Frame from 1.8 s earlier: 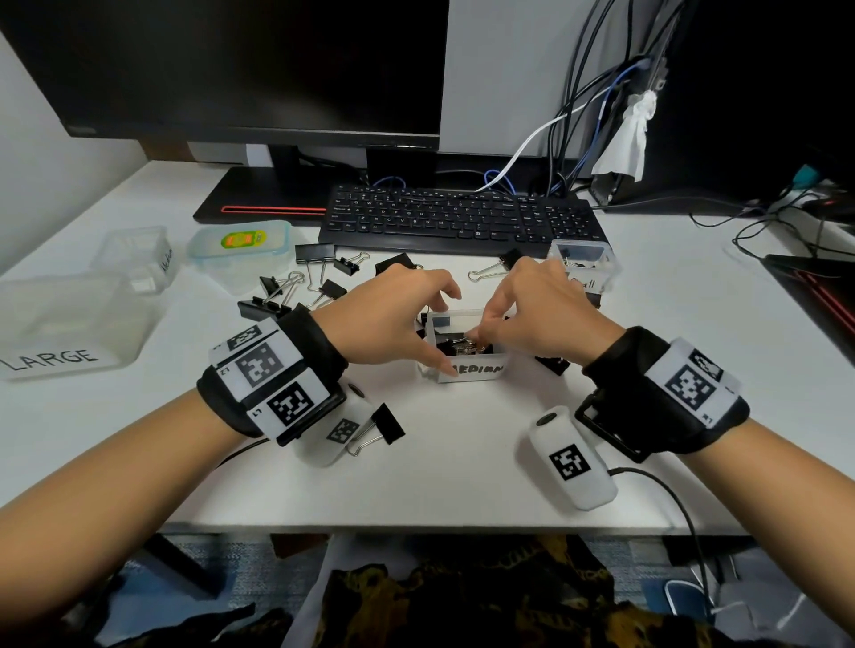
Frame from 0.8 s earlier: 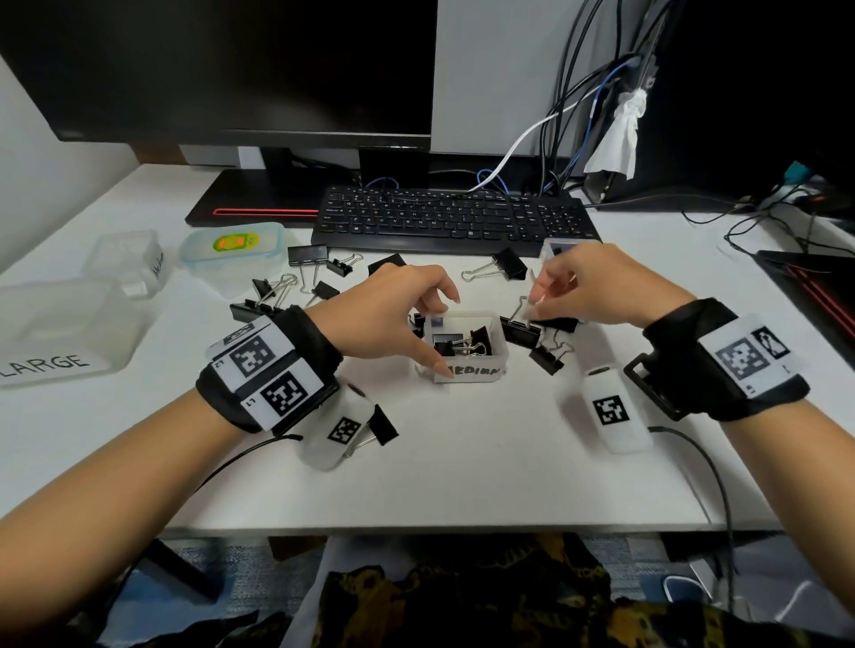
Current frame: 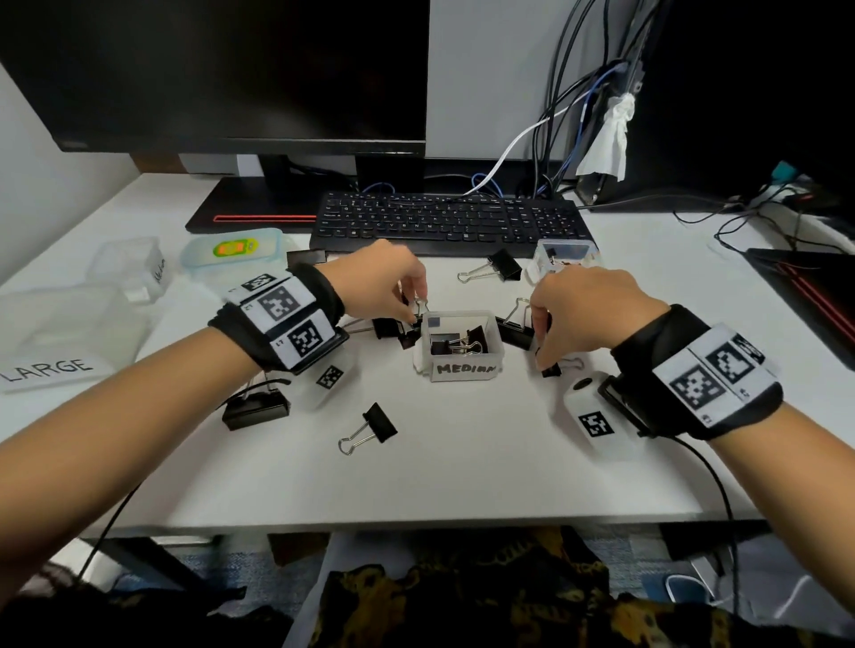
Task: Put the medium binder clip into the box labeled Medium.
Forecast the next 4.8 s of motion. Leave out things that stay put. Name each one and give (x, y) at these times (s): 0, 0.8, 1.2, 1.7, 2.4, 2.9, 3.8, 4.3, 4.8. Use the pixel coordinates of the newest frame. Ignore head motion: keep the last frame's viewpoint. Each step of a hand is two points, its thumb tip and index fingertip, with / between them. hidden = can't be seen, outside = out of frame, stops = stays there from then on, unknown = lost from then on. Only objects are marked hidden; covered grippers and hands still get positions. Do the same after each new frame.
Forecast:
medium black binder clip: (549, 366) (523, 288) (473, 295) (477, 333) (475, 339) (475, 339) hidden hidden hidden
medium black binder clip: (410, 335) (413, 325) (415, 324) (415, 323) (415, 320) (439, 252) (447, 336) (448, 335) hidden
left hand: (418, 318)/(422, 300) (422, 324)/(429, 308) (422, 320)/(428, 309) (423, 320)/(428, 306) (420, 315)/(429, 306) (447, 241)/(446, 237) (456, 320)/(461, 310) (449, 317)/(460, 314) (459, 313)/(447, 315)
right hand: (535, 360)/(539, 334) (520, 296)/(515, 287) (478, 307)/(465, 273) (476, 334)/(439, 303) (475, 320)/(453, 294) (480, 322)/(481, 301) (477, 320)/(481, 312) (460, 315)/(478, 308) (456, 348)/(462, 306)

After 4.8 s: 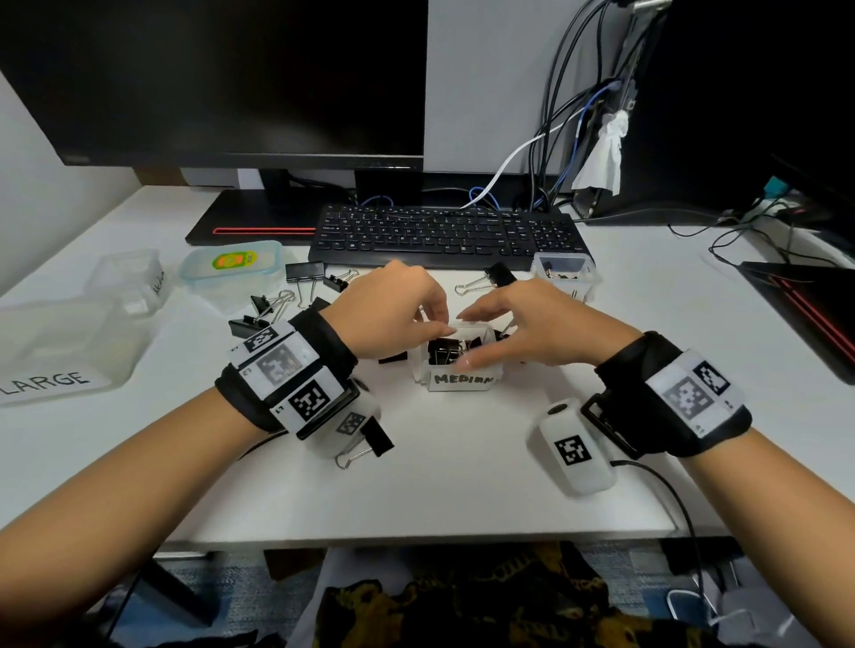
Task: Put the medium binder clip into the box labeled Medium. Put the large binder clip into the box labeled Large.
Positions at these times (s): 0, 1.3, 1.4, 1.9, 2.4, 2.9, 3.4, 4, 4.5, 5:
small clear box labeled Medium: (462, 361) (454, 284) (459, 279) (481, 272) (487, 279) (478, 279) stops
clear box labeled Large: (64, 350) (64, 350) (64, 350) (64, 350) (64, 350) (64, 350) (64, 350) (26, 355) (155, 278) (390, 374)
left hand: (456, 326)/(444, 328) (447, 309)/(444, 254) (454, 302)/(448, 247) (472, 283)/(471, 238) (481, 288)/(475, 244) (374, 240)/(360, 195) (122, 263)/(110, 241) (23, 332)/(27, 338) (161, 279)/(163, 254) (361, 332)/(355, 303)
right hand: (453, 362)/(459, 320) (538, 323)/(530, 300) (549, 323)/(549, 316) (558, 262)/(551, 251) (533, 295)/(528, 252) (440, 253)/(424, 204) (231, 314)/(208, 266) (126, 364)/(95, 340) (210, 295)/(239, 286) (425, 344)/(439, 377)

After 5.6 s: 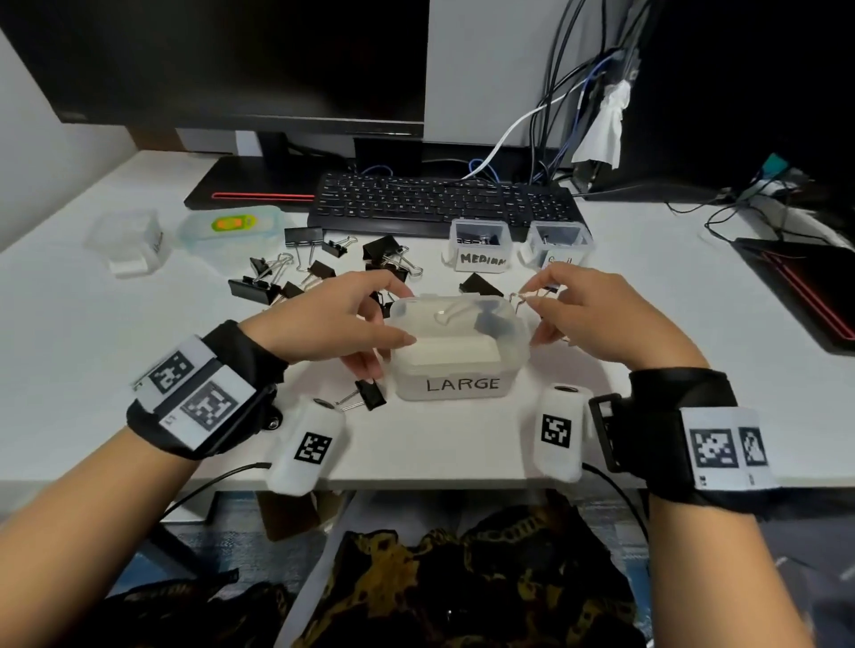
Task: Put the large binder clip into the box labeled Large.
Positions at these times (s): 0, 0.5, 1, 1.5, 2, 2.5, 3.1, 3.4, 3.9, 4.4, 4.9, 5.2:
clear box labeled Large: (457, 349) (443, 344) (443, 344) (443, 344) (443, 344) (443, 344) (466, 335) (436, 347) (433, 335) stops
large black binder clip: hidden hidden (496, 300) (485, 281) (476, 326) (487, 326) (496, 319) (480, 346) (479, 335) (480, 333) (480, 334) (473, 332)
large black binder clip: (365, 291) (365, 291) (363, 297) (370, 293) (391, 245) (399, 248) (406, 265) (407, 264) (413, 278) (425, 284) (398, 326) (401, 330)
left hand: (411, 338)/(416, 300) (374, 256)/(364, 266) (385, 310)/(371, 281) (372, 298)/(370, 274) (401, 247)/(421, 215) (410, 257)/(406, 230) (426, 260)/(412, 240) (434, 272)/(423, 226) (436, 296)/(425, 262) (441, 309)/(429, 274) (410, 349)/(412, 330) (406, 338)/(410, 317)
right hand: (529, 297)/(520, 298) (505, 342)/(486, 304) (506, 333)/(488, 298) (491, 294)/(469, 274) (471, 326)/(450, 317) (489, 325)/(471, 310) (490, 325)/(486, 314) (468, 346)/(478, 336) (479, 326)/(471, 313) (482, 321)/(470, 311) (482, 321)/(479, 321) (468, 326)/(467, 323)

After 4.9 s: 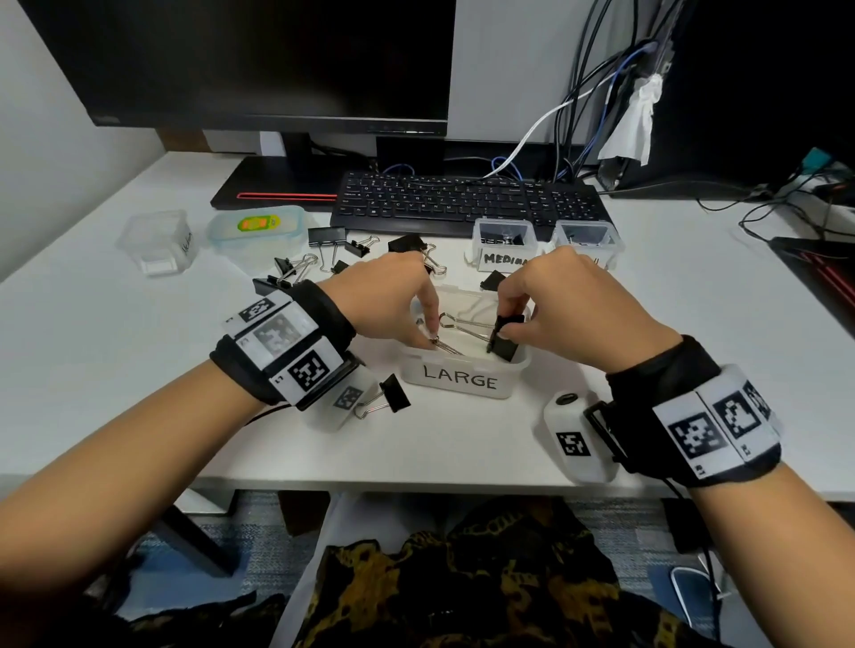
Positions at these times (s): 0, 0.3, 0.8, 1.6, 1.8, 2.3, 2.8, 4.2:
large black binder clip: (505, 337) (499, 335) (491, 335) (483, 326) stops
large black binder clip: (493, 281) (493, 281) (493, 281) (493, 281) (493, 281) (493, 281) (518, 283) (494, 291)
large black binder clip: (407, 244) (407, 244) (407, 244) (407, 244) (407, 244) (407, 244) (411, 246) (424, 289)
left hand: (435, 351)/(436, 332) (430, 340)/(434, 319) (428, 335)/(428, 312) (441, 338)/(426, 312) (441, 256)/(415, 252) (413, 249)/(431, 227) (403, 261)/(407, 236) (418, 324)/(432, 275)
right hand: (509, 323)/(506, 323) (494, 328)/(493, 325) (486, 323)/(510, 299) (463, 338)/(495, 293) (499, 253)/(529, 238) (517, 308)/(475, 266) (517, 324)/(522, 284) (489, 331)/(489, 241)

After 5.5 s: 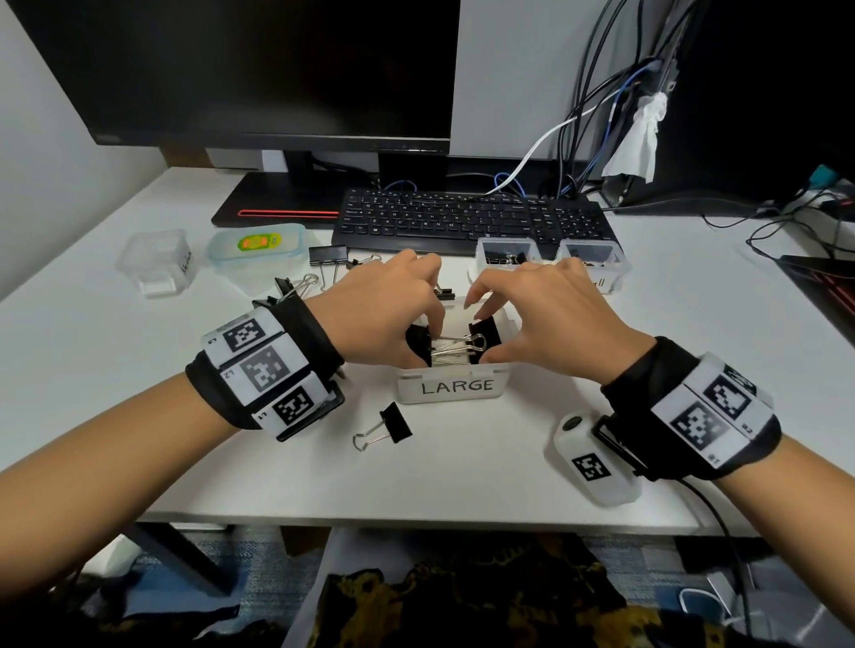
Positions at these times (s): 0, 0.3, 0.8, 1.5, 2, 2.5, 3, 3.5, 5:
large black binder clip: (419, 342) (411, 342) (400, 347) stops
large black binder clip: (444, 294) (444, 294) (444, 294) (444, 294) (429, 296) (442, 291) (453, 292) (458, 251) (475, 341)
large black binder clip: (269, 381) (269, 381) (269, 381) (269, 381) (271, 382) (318, 350) (300, 351) (312, 330) (411, 349)
left hand: (433, 365)/(439, 337) (423, 362)/(432, 334) (425, 297)/(428, 289) (331, 304)/(325, 295) (306, 382)/(307, 335) (350, 356)/(359, 306) (330, 361)/(329, 333) (331, 309)/(341, 295) (437, 364)/(448, 360)
right hand: (473, 357)/(469, 301) (474, 353)/(464, 307) (483, 269)/(485, 247) (456, 291)/(428, 287) (469, 287)/(445, 295) (459, 284)/(426, 276) (460, 301)/(446, 293) (457, 263)/(462, 242) (469, 336)/(462, 317)

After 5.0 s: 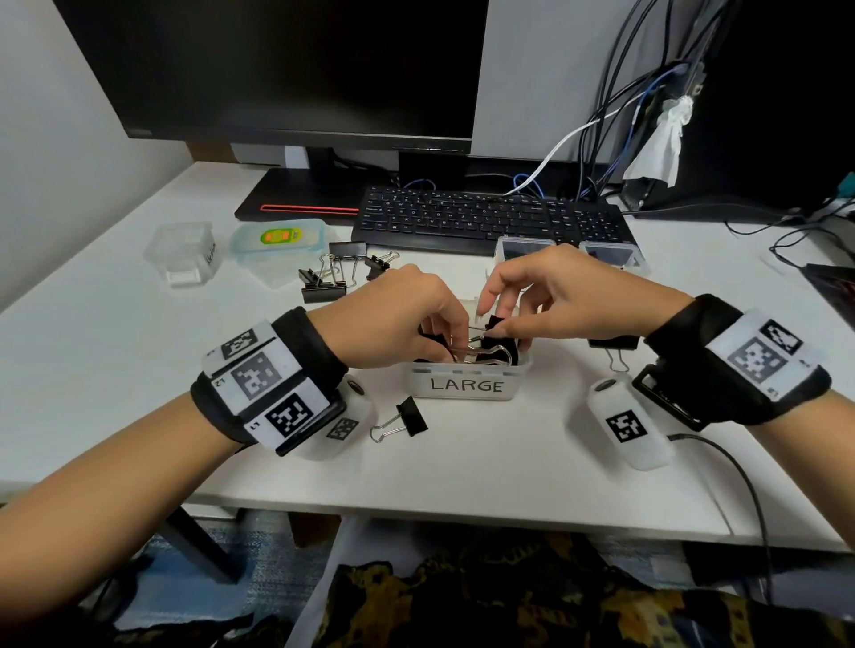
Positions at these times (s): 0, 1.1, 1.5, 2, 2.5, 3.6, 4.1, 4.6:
clear box labeled Large: (466, 358) (466, 358) (466, 358) (466, 358) (466, 358) (466, 358) (449, 385) (447, 391)
large black binder clip: (498, 337) (493, 351) (503, 334) (505, 304) (507, 308) (503, 361) (498, 374) (487, 384)
large black binder clip: (433, 343) (427, 368) (437, 368) (446, 349) (424, 374) (412, 371) (413, 373) (420, 378)
left hand: (455, 360)/(466, 357) (464, 373)/(456, 368) (473, 349)/(451, 350) (478, 327)/(446, 324) (458, 370)/(435, 360) (421, 378)/(430, 378) (423, 374)/(430, 378) (421, 380)/(448, 380)
right hand: (488, 333)/(482, 314) (486, 368)/(469, 354) (497, 333)/(486, 330) (503, 292)/(496, 285) (505, 293)/(499, 288) (490, 345)/(487, 353) (485, 362)/(469, 367) (490, 391)/(473, 388)

